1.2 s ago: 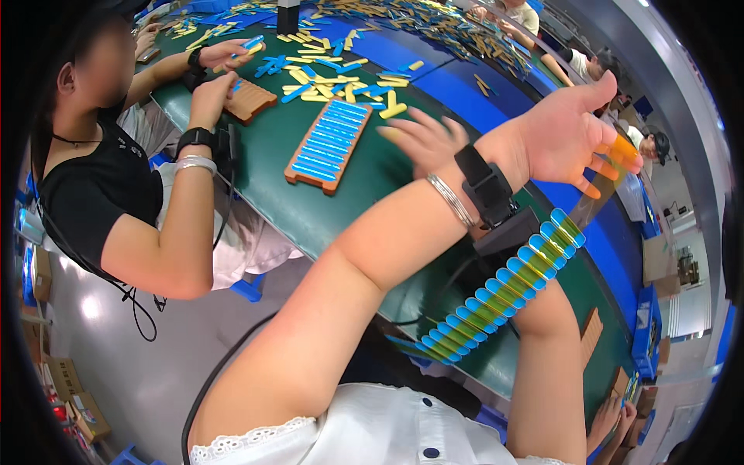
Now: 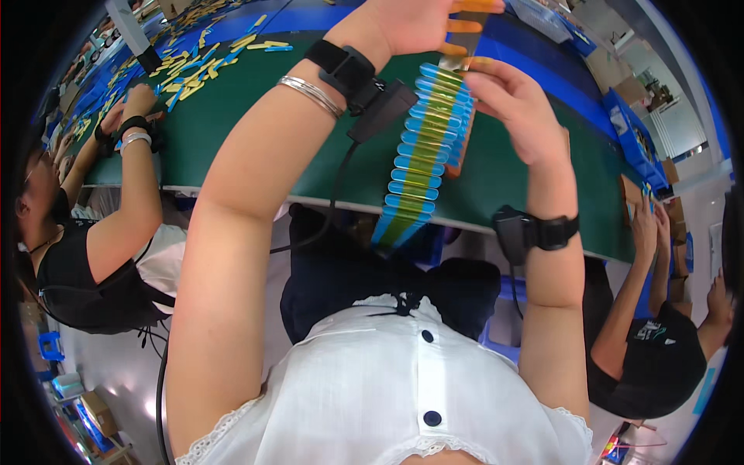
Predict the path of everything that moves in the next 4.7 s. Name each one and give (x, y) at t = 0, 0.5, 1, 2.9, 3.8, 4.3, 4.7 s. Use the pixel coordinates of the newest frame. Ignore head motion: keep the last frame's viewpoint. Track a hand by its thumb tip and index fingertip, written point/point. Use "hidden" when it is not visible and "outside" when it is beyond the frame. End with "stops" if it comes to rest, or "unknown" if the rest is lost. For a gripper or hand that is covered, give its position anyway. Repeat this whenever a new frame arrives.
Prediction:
yellow tape strip with blue pieces: (430, 142) (451, 304) (462, 153) (441, 177) (438, 169) (437, 145) (404, 93)
orange grooved tray: (462, 130) (462, 130) (462, 130) (462, 130) (462, 130) (462, 130) (350, 51)
left hand: outside/(503, 13) (450, 95)/(489, 179) outside unknown
right hand: (472, 85)/(466, 67) (453, 344)/(462, 334) (486, 116)/(491, 103) (441, 223)/(436, 198) (438, 111)/(437, 133) (462, 127)/(465, 138) (366, 59)/(353, 80)

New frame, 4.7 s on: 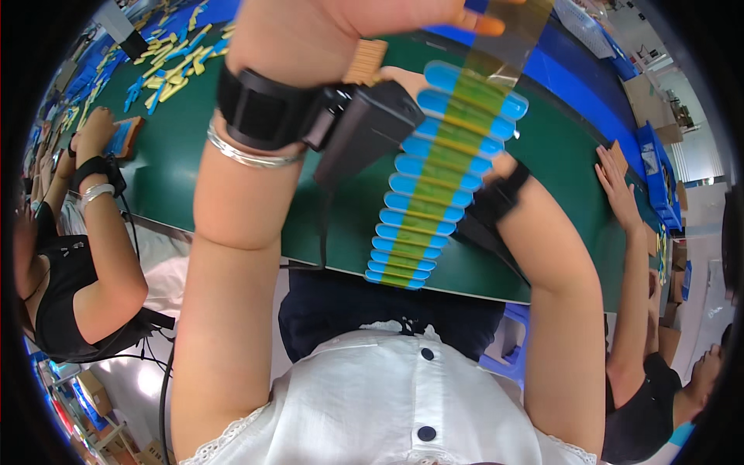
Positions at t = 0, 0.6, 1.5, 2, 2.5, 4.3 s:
yellow tape strip with blue pieces: (448, 169) (522, 269) (547, 249) (514, 233) (509, 201) (460, 230)
orange grooved tray: (366, 63) (281, 59) (281, 59) (281, 59) (281, 59) hidden
orange grooved tray: (644, 239) (644, 239) (596, 223) (529, 198) (408, 177) (440, 211)
right hand: (387, 66)/(367, 93) (518, 285)/(531, 255) (586, 231)/(623, 183) (515, 179)/(523, 133) (396, 141)/(415, 124) (448, 275)/(447, 259)

